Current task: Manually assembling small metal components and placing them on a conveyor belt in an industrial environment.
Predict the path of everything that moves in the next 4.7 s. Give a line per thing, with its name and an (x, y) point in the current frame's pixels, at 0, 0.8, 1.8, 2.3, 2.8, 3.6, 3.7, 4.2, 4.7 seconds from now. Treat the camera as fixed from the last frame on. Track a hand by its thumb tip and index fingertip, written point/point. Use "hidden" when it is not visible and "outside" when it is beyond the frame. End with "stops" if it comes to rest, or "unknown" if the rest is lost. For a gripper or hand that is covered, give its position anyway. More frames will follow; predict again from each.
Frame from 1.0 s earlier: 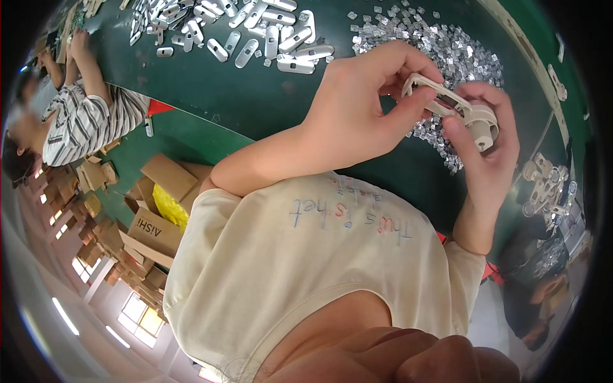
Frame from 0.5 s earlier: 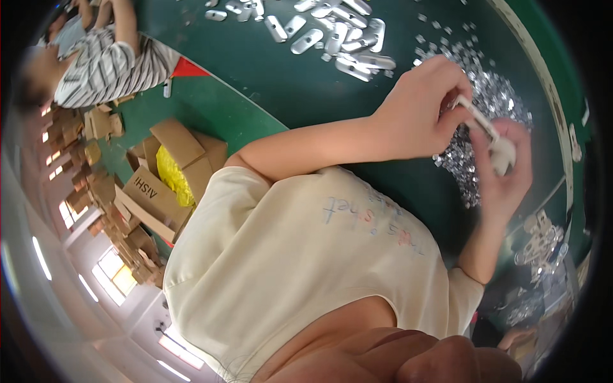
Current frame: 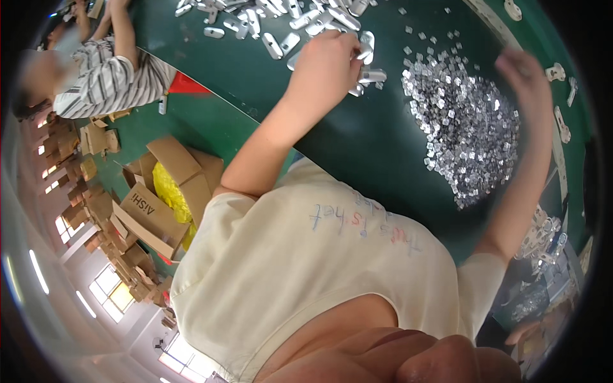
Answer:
oblong silver cover plate: hidden (469, 119) (474, 157) (466, 135) (423, 104) (469, 110) (471, 113) hidden hidden
small square silver button: hidden (496, 141) (485, 165) hidden hidden hidden hidden hidden hidden
cream plastic housing with wires: (562, 124) (562, 124) (562, 124) (562, 124) (530, 60) (487, 160) (487, 162) (480, 162) (472, 124)
left hand: (357, 59)/(357, 49) (461, 128)/(469, 107) (462, 164)/(477, 145) (455, 143)/(466, 122) (410, 111)/(416, 92) (439, 144)/(464, 120) (440, 147)/(466, 124) (458, 145)/(467, 126) (450, 109)/(445, 98)
right hand: (500, 61)/(504, 51) (496, 151)/(496, 131) (481, 184)/(490, 177) (465, 174)/(490, 155) (527, 68)/(534, 61) (478, 171)/(499, 148) (477, 173)/(496, 150) (470, 167)/(491, 151) (461, 126)/(478, 114)

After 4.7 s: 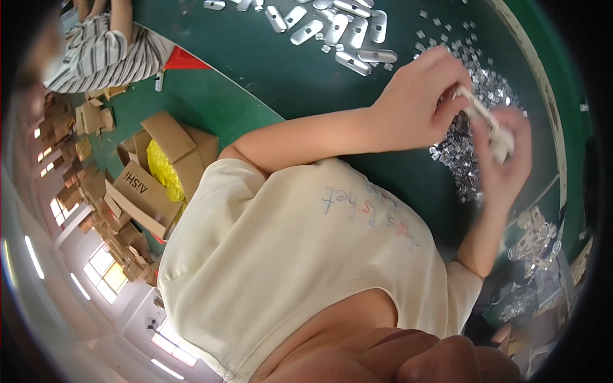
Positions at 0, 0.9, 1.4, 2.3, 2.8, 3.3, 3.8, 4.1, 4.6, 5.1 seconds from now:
oblong silver cover plate: hidden (398, 35) (411, 22) (491, 145) (497, 156) (467, 116) (453, 112) (480, 109) (488, 121) hidden
small square silver button: hidden hidden (497, 128) (498, 157) hidden hidden hidden hidden hidden hidden
cream plastic housing with wires: hidden hidden hidden hidden hidden hidden (575, 109) (575, 162) (526, 165) (509, 154)
left hand: (464, 103)/(461, 91) (388, 30)/(384, 23) (419, 35)/(414, 24) (481, 144)/(493, 134) (477, 147)/(501, 141) (455, 124)/(465, 99) (439, 116)/(448, 98) (468, 116)/(481, 91) (473, 129)/(489, 102) (464, 132)/(495, 114)
right hand: (473, 122)/(491, 114) (492, 114)/(492, 101) (499, 138)/(502, 121) (491, 167)/(507, 159) (496, 165)/(510, 150) unknown

